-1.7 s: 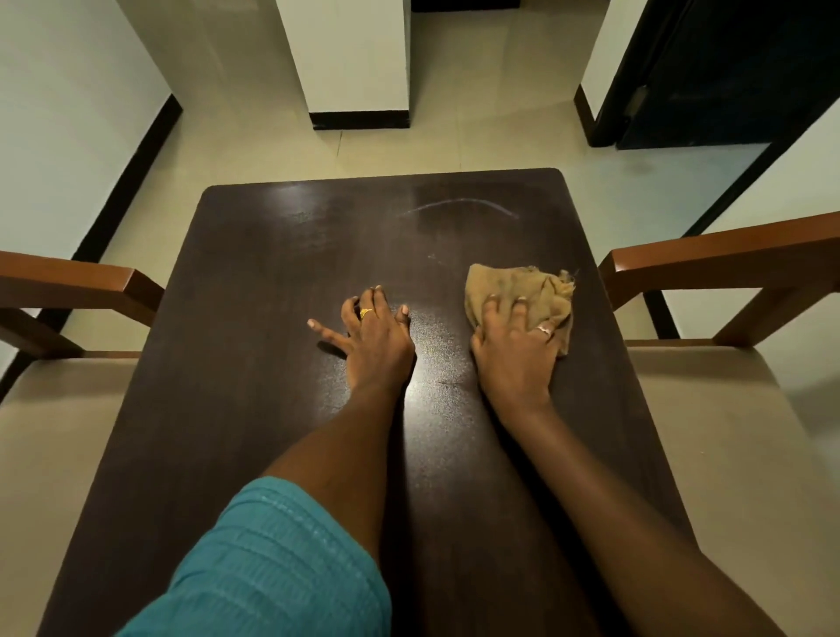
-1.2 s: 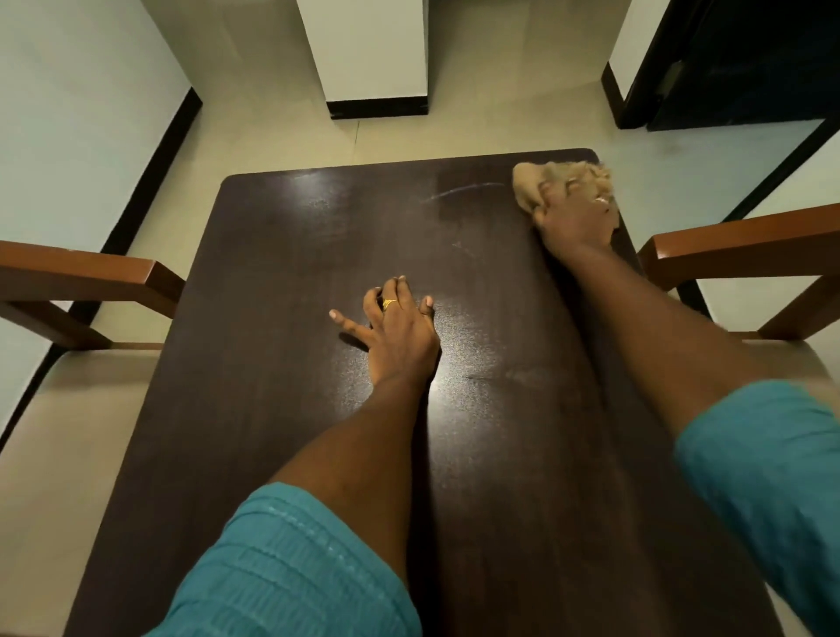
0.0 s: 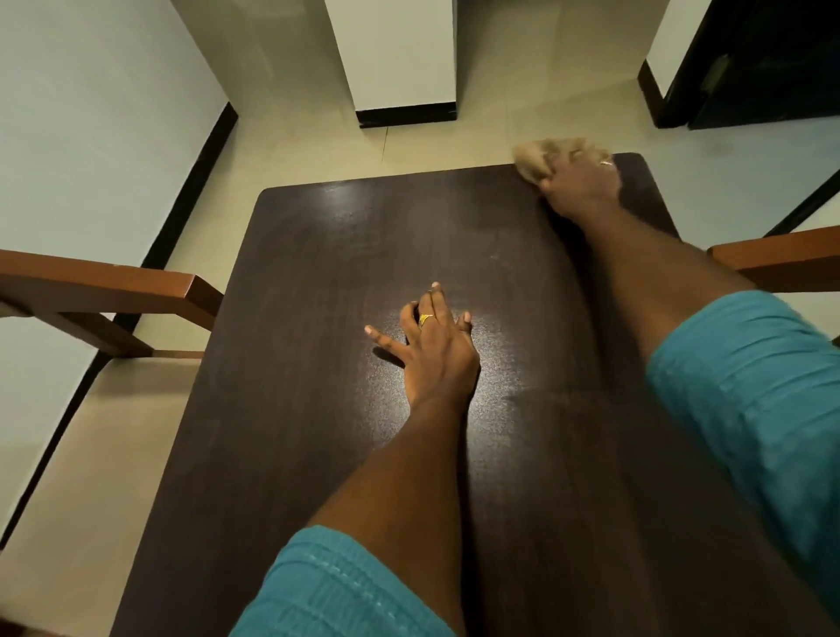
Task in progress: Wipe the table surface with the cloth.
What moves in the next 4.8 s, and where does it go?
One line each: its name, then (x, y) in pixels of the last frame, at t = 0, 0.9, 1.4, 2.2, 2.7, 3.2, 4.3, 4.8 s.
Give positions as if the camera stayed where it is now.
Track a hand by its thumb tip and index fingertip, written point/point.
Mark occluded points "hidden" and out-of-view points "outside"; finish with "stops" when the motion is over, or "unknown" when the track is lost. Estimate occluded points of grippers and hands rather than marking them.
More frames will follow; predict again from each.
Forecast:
tan cloth: (562, 162) (449, 233) (651, 263) (647, 283) (522, 293) (630, 209) (623, 178) (561, 174)
left hand: (465, 310)/(431, 280) (467, 307)/(407, 276) (473, 308)/(420, 275) (472, 310)/(420, 279) (469, 309)/(421, 278) (469, 310)/(427, 282) (446, 302)/(419, 278) (193, 365)/(197, 365)
right hand: (545, 180)/(554, 155) (437, 265)/(429, 240) (595, 281)/(628, 253) (610, 316)/(630, 275) (498, 333)/(489, 299) (602, 234)/(613, 199) (602, 195)/(617, 168) (528, 180)/(546, 150)

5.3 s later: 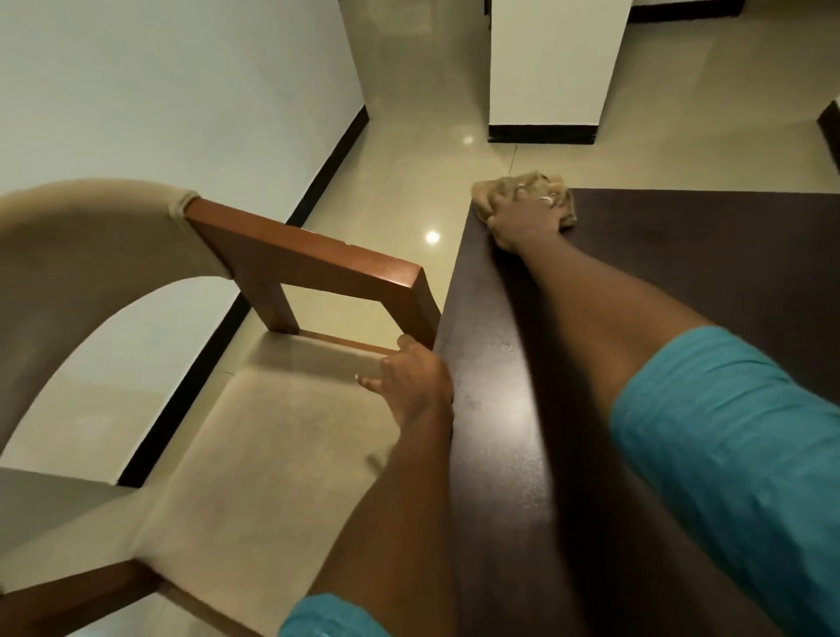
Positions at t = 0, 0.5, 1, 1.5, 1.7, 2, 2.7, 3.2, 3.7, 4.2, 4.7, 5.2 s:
tan cloth: (524, 200) (564, 245) outside outside (632, 333) (485, 358) outside outside (785, 517) (436, 512) outside outside
left hand: (419, 353)/(411, 350) (420, 346)/(410, 342) (411, 346)/(398, 340) (426, 342)/(418, 341) (421, 347)/(420, 364) (406, 388)/(414, 411) (427, 464)/(410, 426) (415, 459)/(409, 435) (389, 459)/(415, 459) (339, 538)/(362, 515) outside/(376, 630) outside
right hand: (497, 212)/(497, 188) (541, 272)/(539, 246) outside (774, 365)/(792, 346) (577, 355)/(589, 324) (449, 402)/(447, 362) outside outside (670, 523)/(711, 476) (388, 579)/(396, 507) outside outside

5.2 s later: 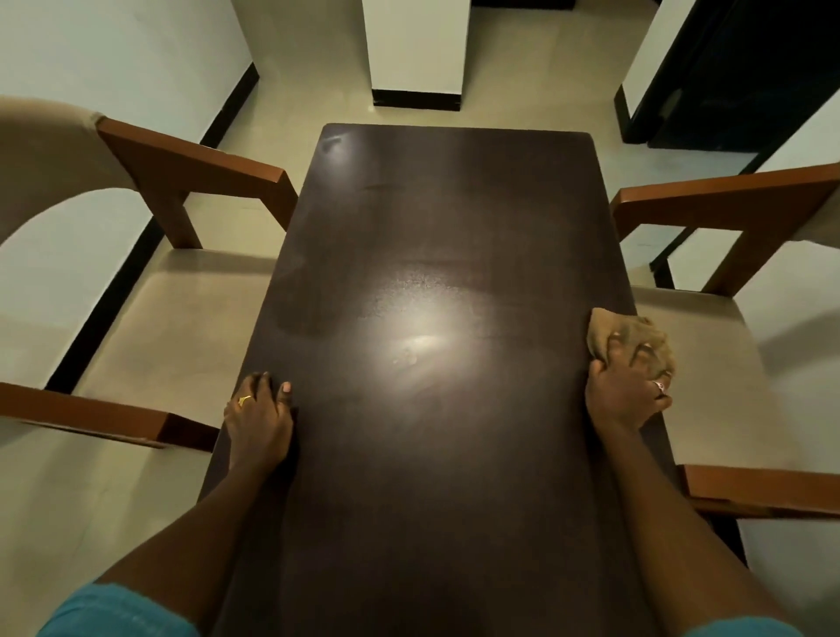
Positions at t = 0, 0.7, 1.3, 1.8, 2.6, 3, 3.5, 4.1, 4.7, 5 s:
tan cloth: (633, 345) (345, 334) (329, 370) (602, 396) (283, 429) (293, 464) (632, 516) (572, 544) (202, 559) (254, 592)
left hand: (282, 388)/(264, 380) (236, 398)/(233, 379) (246, 403)/(242, 390) (318, 434)/(306, 415) (191, 497)/(194, 474) (212, 503)/(210, 475) (291, 524)/(281, 493) (268, 557)/(256, 531) (140, 599)/(144, 565) (191, 587)/(192, 551)
right hand: (594, 364)/(619, 338) (312, 356)/(329, 321) (313, 444)/(320, 404) (567, 422)/(587, 388) (254, 461)/(269, 415) (278, 530)/(288, 480) (586, 536)/(615, 498) (512, 557)/(544, 516) (178, 628)/(190, 570) outside/(246, 627)

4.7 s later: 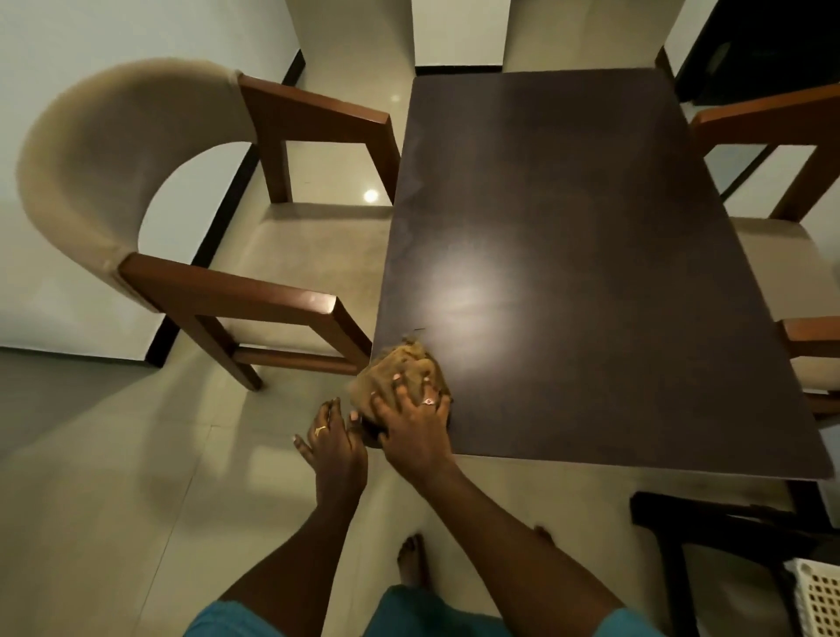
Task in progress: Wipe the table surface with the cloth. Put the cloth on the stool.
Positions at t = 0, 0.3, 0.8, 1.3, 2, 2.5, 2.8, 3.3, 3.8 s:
tan cloth: (399, 380) (441, 404) (719, 401) outside outside outside outside outside outside
left hand: (348, 416)/(337, 403) (386, 407)/(374, 392) (554, 383)/(540, 366) (729, 378)/(706, 358) outside outside outside outside outside
right hand: (378, 438)/(376, 403) (424, 483)/(425, 443) (678, 451)/(686, 418) (829, 444)/outside outside outside outside outside outside

